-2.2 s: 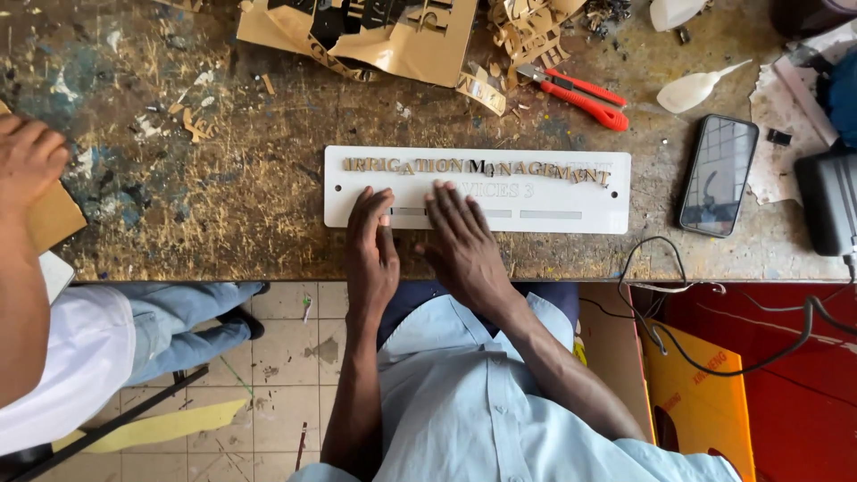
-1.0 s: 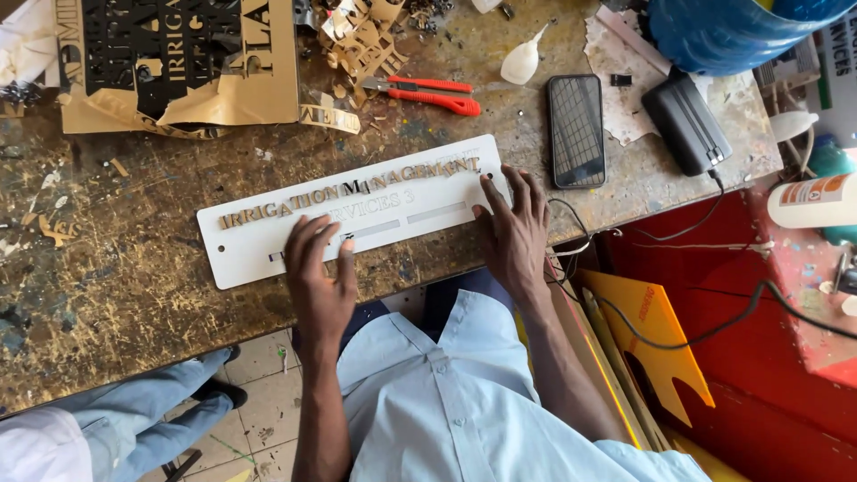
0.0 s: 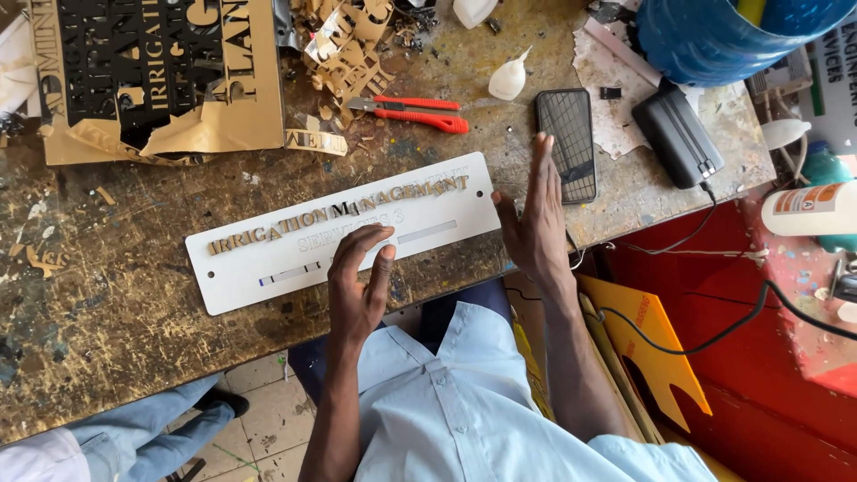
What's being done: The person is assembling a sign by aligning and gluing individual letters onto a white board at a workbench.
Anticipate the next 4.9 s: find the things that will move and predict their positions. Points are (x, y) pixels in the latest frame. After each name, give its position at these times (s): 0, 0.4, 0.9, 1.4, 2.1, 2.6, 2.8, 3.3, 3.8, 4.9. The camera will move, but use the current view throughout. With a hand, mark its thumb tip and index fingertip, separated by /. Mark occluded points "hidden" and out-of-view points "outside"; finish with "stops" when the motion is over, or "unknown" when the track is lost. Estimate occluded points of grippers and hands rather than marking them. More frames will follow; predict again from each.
white glue squeeze bottle: (508, 79) (508, 79) (508, 79) (508, 79) (508, 79) (508, 79) (508, 79) (505, 82) (492, 164) (495, 157)
left hand: (386, 251)/(391, 233) (404, 237)/(415, 219) (406, 243)/(414, 229) (399, 252)/(408, 239) (389, 197)/(428, 134) (419, 169)/(417, 130) (401, 175)/(405, 159) (448, 216)/(449, 208) (449, 229)/(444, 232) (354, 230)/(361, 218)
right hand: (494, 192)/(543, 140) (527, 173)/(535, 145) (537, 168)/(536, 150) (525, 174)/(516, 159) (429, 304)/(388, 217) (465, 256)/(427, 209) (491, 184)/(485, 163) (493, 91)/(507, 62) (482, 171)/(493, 148) (495, 170)/(532, 138)

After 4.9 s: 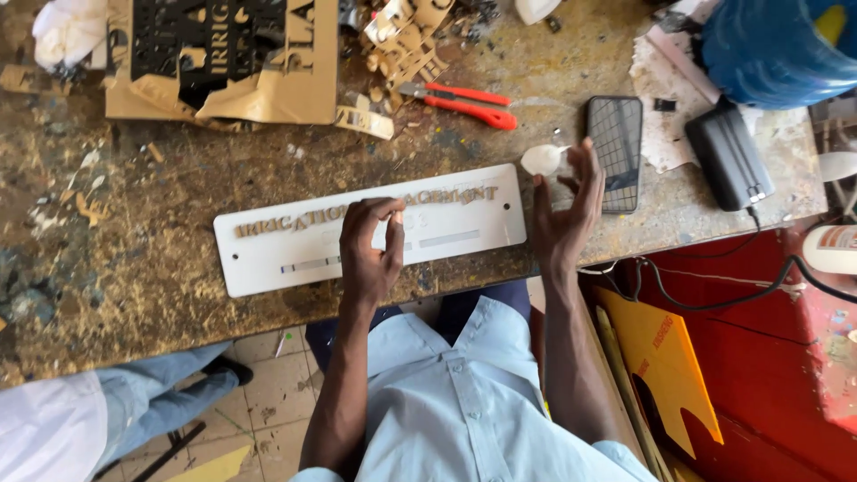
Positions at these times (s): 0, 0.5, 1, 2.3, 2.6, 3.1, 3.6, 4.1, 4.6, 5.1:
bunch of gold cutout scraps: (406, 43) (406, 43) (406, 43) outside outside outside (382, 8) stops
bunch of small gold letters: hidden hidden outside outside outside outside outside outside outside (516, 11)
left hand: (396, 216)/(406, 205) (524, 99)/(532, 74) (468, 33)/outside (408, 46)/(430, 39) (445, 35)/(450, 11) (411, 16)/outside (476, 56)/(501, 17) outside outside (506, 21)/outside
right hand: (542, 172)/(586, 143) (609, 77)/(614, 46) (538, 33)/(533, 14) (493, 53)/(470, 30) (467, 56)/(439, 45) (532, 32)/(518, 25) (511, 40)/(498, 25) (488, 1)/outside outside (556, 51)/(554, 44)

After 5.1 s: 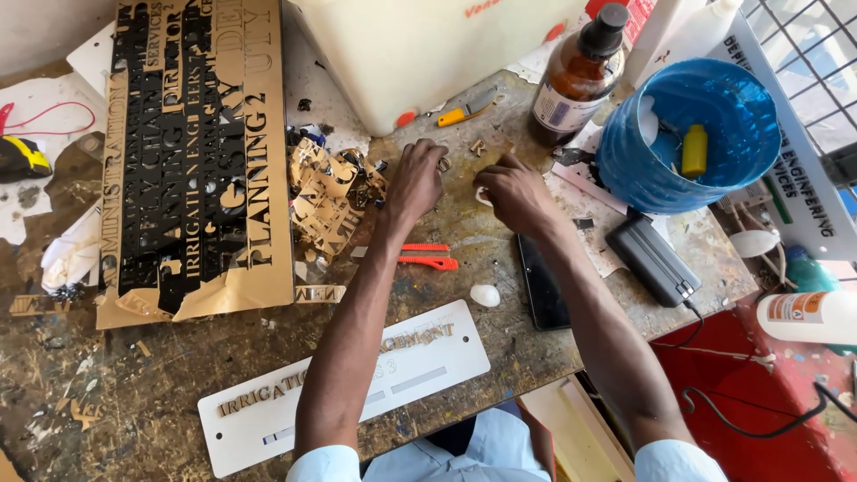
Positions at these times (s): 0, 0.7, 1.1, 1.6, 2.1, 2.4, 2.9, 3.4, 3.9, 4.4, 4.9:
white glue squeeze bottle: (482, 195) (482, 195) (482, 195) (500, 176) (539, 171) stops
small gold numeral 3: hidden hidden hidden (550, 174) (554, 175) (555, 180) (550, 192) (518, 222) (516, 251) (430, 385) (390, 399)
bunch of small gold letters: (443, 163) (465, 162) stops
left hand: (435, 175)/(445, 156) (463, 178)/(471, 144) (472, 182)/(476, 150) (495, 192)/(489, 155) (537, 185)/(549, 144) (521, 205)/(521, 180) (473, 189)/(479, 173) (428, 182)/(426, 145) (411, 257)/(419, 237) (425, 406)/(423, 381) (391, 412)/(388, 391)
right hand: (479, 197)/(476, 192) (485, 160)/(479, 156) (513, 158)/(506, 150) (547, 172)/(544, 159) (555, 166)/(551, 155) (562, 171)/(558, 159) (557, 194)/(553, 182) (520, 227)/(517, 213) (511, 256)/(514, 238) (434, 386)/(434, 370) (402, 403)/(396, 392)

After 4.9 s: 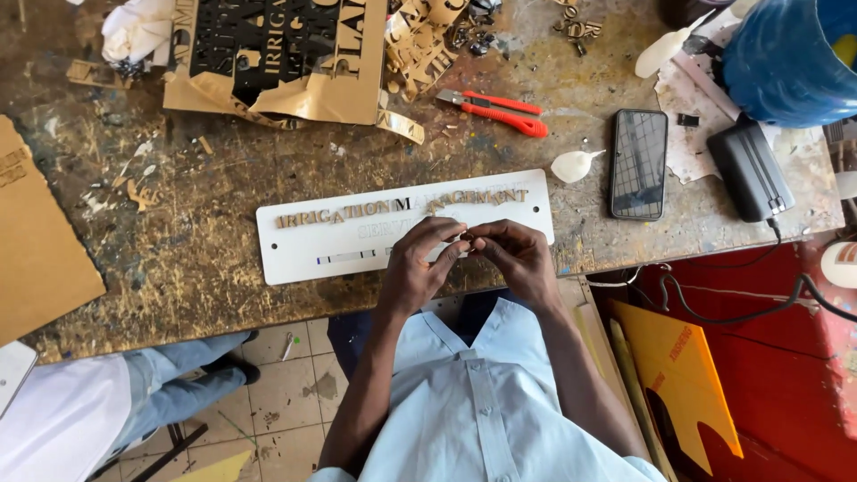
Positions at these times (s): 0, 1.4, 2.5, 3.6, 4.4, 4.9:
white glue squeeze bottle: (573, 166) (528, 218) (519, 222) stops
small gold numeral 3: (465, 236) (440, 223) stops
left hand: (465, 246)/(467, 225) (445, 229)/(443, 215) stops
right hand: (474, 242)/(469, 233) (514, 224)/(533, 207) (507, 224)/(521, 214) stops

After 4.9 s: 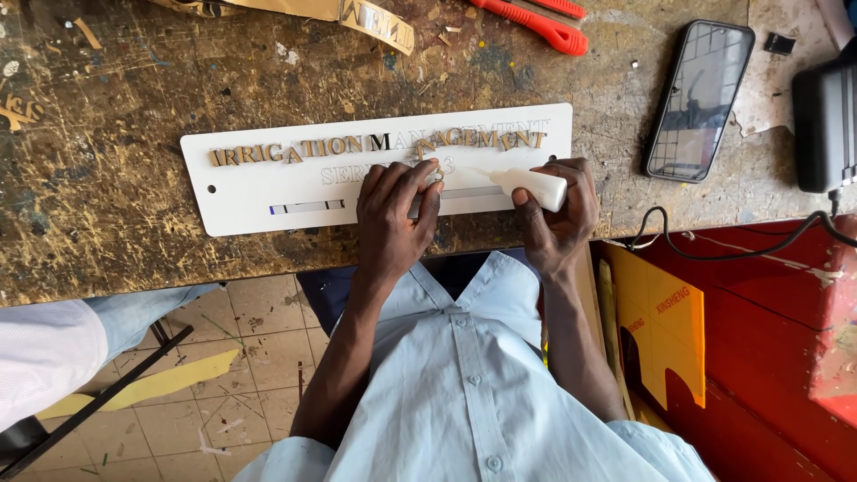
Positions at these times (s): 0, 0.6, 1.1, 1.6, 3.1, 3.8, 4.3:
white glue squeeze bottle: (533, 189) (532, 190) (528, 190) (561, 181) (623, 88) stops
small gold numeral 3: (435, 175) (435, 175) (435, 175) (435, 175) (455, 181) (452, 167) (448, 166)
left hand: (438, 182)/(438, 164) (438, 182)/(439, 164) (439, 182)/(439, 164) (441, 185)/(441, 165) (447, 192)/(458, 169) (442, 178)/(446, 158) (439, 176)/(443, 163)
right hand: (520, 191)/(537, 175) (518, 194)/(534, 176) (514, 194)/(528, 176) (556, 190)/(571, 169) (461, 190)/(460, 174) (457, 171)/(460, 158) (455, 170)/(456, 159)

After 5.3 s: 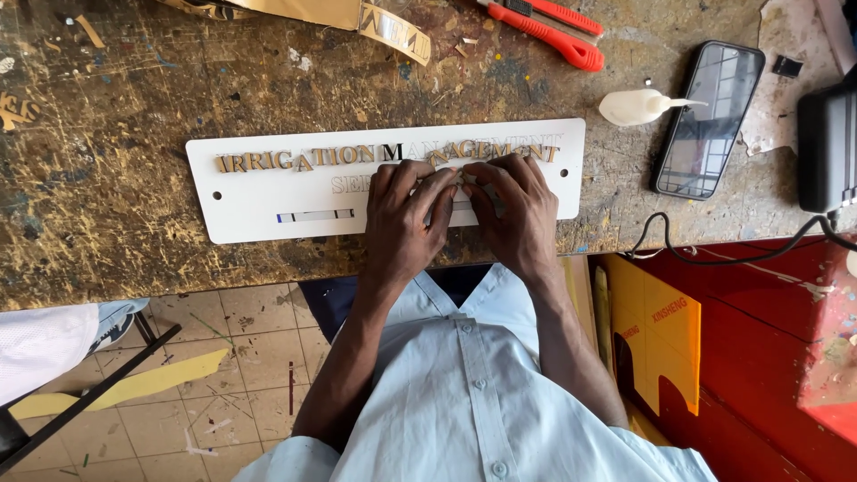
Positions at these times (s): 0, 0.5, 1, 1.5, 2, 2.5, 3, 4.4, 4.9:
white sign board: (386, 181) (386, 181) (386, 181) (386, 181) (386, 181) (386, 181) (417, 178) (422, 190) (422, 190)
white glue squeeze bottle: (633, 107) (633, 107) (633, 107) (633, 107) (633, 107) (633, 107) (633, 107) (606, 169) (529, 210)
small gold numeral 3: (461, 178) (461, 178) (463, 175) (479, 191) stops
left hand: (453, 185)/(455, 175) (454, 185)/(460, 175) (454, 185)/(460, 176) (452, 184)/(460, 173) (429, 187)/(444, 175) (434, 194)/(449, 190) (462, 191)/(474, 189) (462, 187)/(473, 185) (473, 198)/(484, 198)
right hand: (466, 181)/(466, 170) (467, 181)/(465, 169) (468, 183)/(465, 168) (478, 180)/(469, 166) (491, 184)/(483, 177) (546, 178)/(534, 167) (597, 186)/(590, 179) (591, 177)/(628, 149) (528, 218)/(544, 176)

